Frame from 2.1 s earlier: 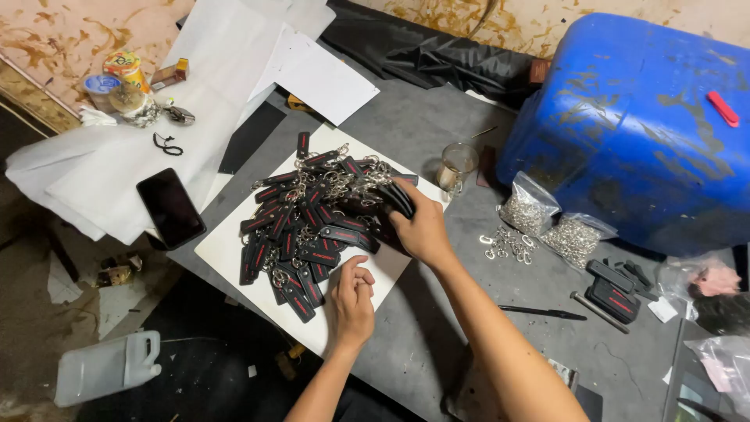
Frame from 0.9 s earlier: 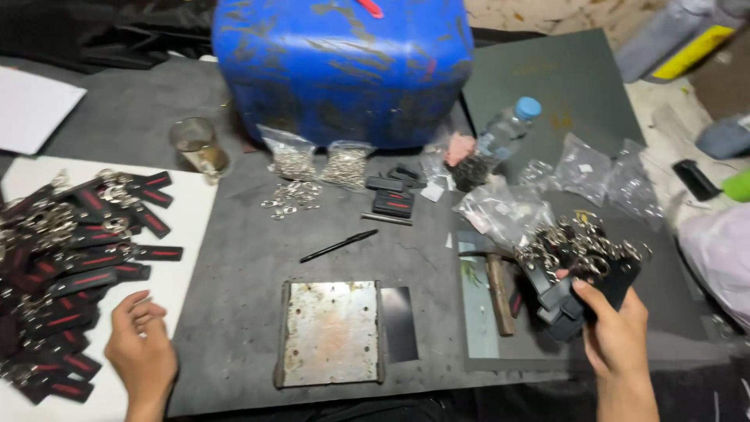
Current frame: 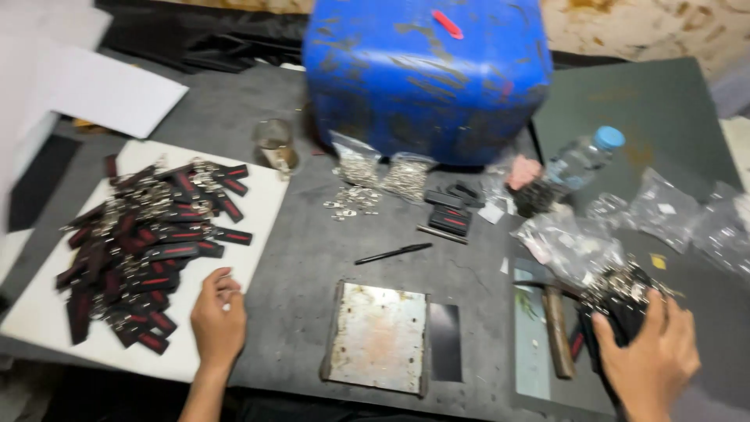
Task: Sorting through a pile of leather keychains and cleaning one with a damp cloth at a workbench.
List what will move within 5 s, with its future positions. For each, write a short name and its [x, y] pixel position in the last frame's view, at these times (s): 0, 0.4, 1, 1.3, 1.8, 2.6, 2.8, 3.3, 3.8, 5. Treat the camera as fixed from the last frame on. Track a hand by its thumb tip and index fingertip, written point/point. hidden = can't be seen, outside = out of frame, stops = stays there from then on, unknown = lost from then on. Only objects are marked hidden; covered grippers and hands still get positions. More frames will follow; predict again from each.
bunch of black leather keychains: [621, 305] hidden hidden hidden hidden hidden hidden hidden hidden [634, 334]
bunch of black leather keychains: hidden hidden [157, 265] [154, 256] [167, 252] [169, 238] [168, 240] [162, 239] [166, 230] [543, 299]
left hand: [232, 294]/[228, 272] [124, 315]/[110, 303] [116, 277]/[69, 288] [84, 287]/[65, 283] [72, 280]/[68, 273] [102, 283]/[88, 276] [115, 286]/[94, 281] [106, 290]/[77, 288] [107, 286]/[66, 285] [268, 291]/[246, 257]

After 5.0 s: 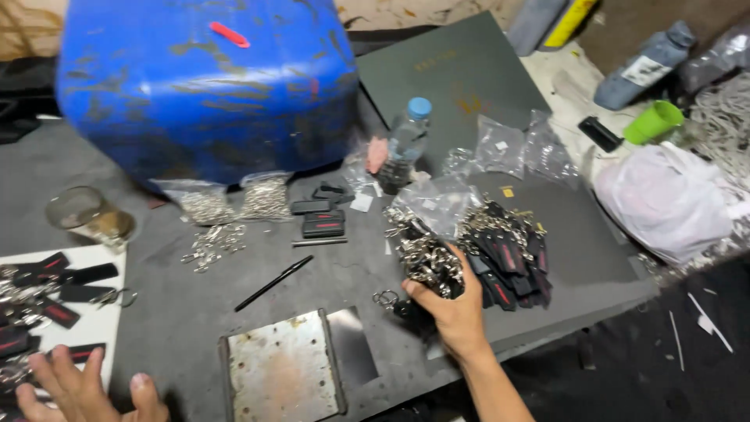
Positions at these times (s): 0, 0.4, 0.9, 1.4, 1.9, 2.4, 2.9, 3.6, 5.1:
bunch of black leather keychains: [427, 260] [539, 230] [539, 230] [539, 230] [539, 230] hidden hidden hidden hidden
bunch of black leather keychains: hidden hidden hidden hidden hidden [8, 408] outside [35, 379] [91, 338]
left hand: [140, 376]/[98, 351] [278, 318]/[270, 295] [199, 343]/[185, 323] [134, 392]/[107, 368] [93, 416]/[88, 396] outside outside outside outside
right hand: [408, 284]/[438, 245] [535, 252]/[555, 218] [583, 230]/[570, 213] [546, 181]/[527, 184] [578, 199]/[565, 200] [268, 318]/[269, 286] outside outside [103, 352]/[73, 336]

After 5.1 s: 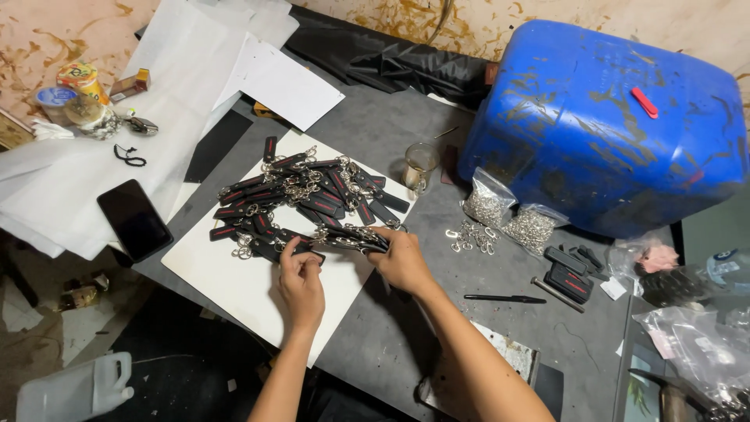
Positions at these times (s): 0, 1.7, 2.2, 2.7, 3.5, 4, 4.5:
bunch of black leather keychains: [355, 239] outside outside outside outside hidden hidden
right hand: [374, 256]/[365, 233] outside outside outside outside [374, 253]/[377, 216] [225, 253]/[219, 194]

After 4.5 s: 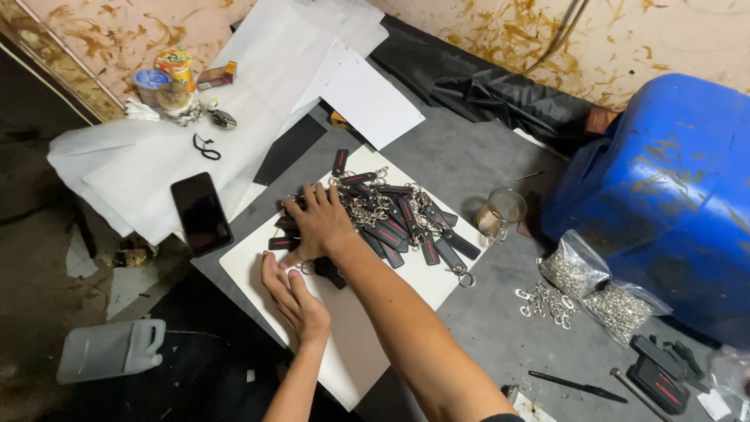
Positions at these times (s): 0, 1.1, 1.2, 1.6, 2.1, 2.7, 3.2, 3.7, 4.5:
bunch of black leather keychains: [307, 225] [327, 243] [327, 249] [337, 263] [340, 267] [347, 261] [349, 252] [349, 250] [442, 251]
left hand: [290, 270]/[268, 254] [292, 272]/[278, 251] [291, 272]/[278, 250] [291, 272]/[283, 250] [298, 272]/[292, 250] [298, 274]/[298, 254] [305, 271]/[315, 260] [301, 274]/[292, 254] [303, 271]/[291, 253]
right hand: [284, 267]/[287, 202] [327, 258]/[305, 226] [327, 268]/[310, 233] [324, 319]/[327, 240] [327, 315]/[334, 242] [334, 299]/[353, 235] [354, 263]/[340, 236] [354, 255]/[341, 239] [407, 246]/[421, 247]

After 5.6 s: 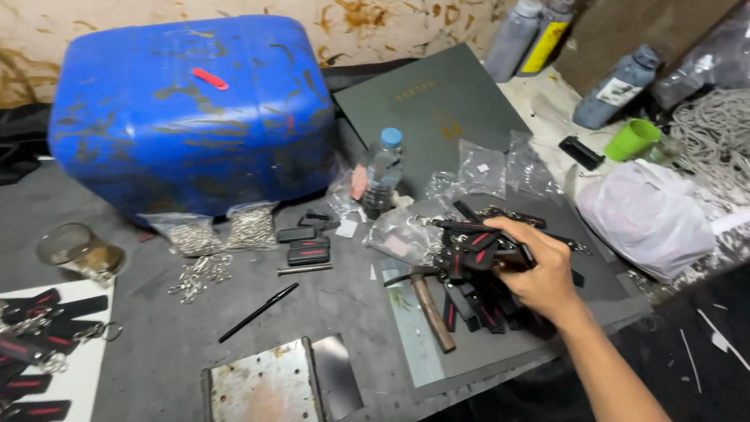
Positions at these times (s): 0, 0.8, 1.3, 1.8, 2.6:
bunch of black leather keychains: [486, 244] [479, 243] [447, 259] hidden hidden
bunch of black leather keychains: hidden [25, 363] [25, 363] [7, 365] [30, 367]
right hand: [482, 260]/[482, 223] [492, 275]/[500, 218] [371, 301]/[377, 271] outside [28, 392]/[0, 356]

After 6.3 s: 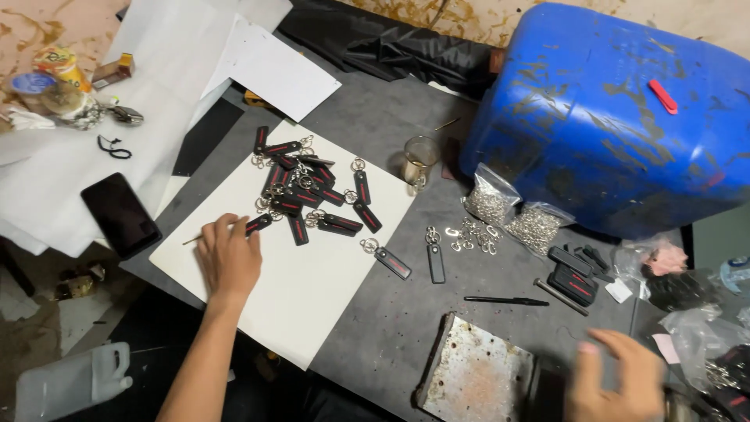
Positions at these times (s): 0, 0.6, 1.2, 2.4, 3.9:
black keychain with red lettering: [258, 224] [279, 232] [286, 232] [287, 234] [291, 240]
black keychain with red lettering: [393, 263] [376, 257] [333, 230] [324, 208] [315, 246]
black keychain with red lettering: [340, 224] [340, 224] [337, 226] [325, 213] [318, 250]
left hand: [256, 236]/[247, 220] [303, 239]/[271, 228] [286, 246]/[277, 230] [285, 239]/[285, 230] [299, 257]/[289, 224]

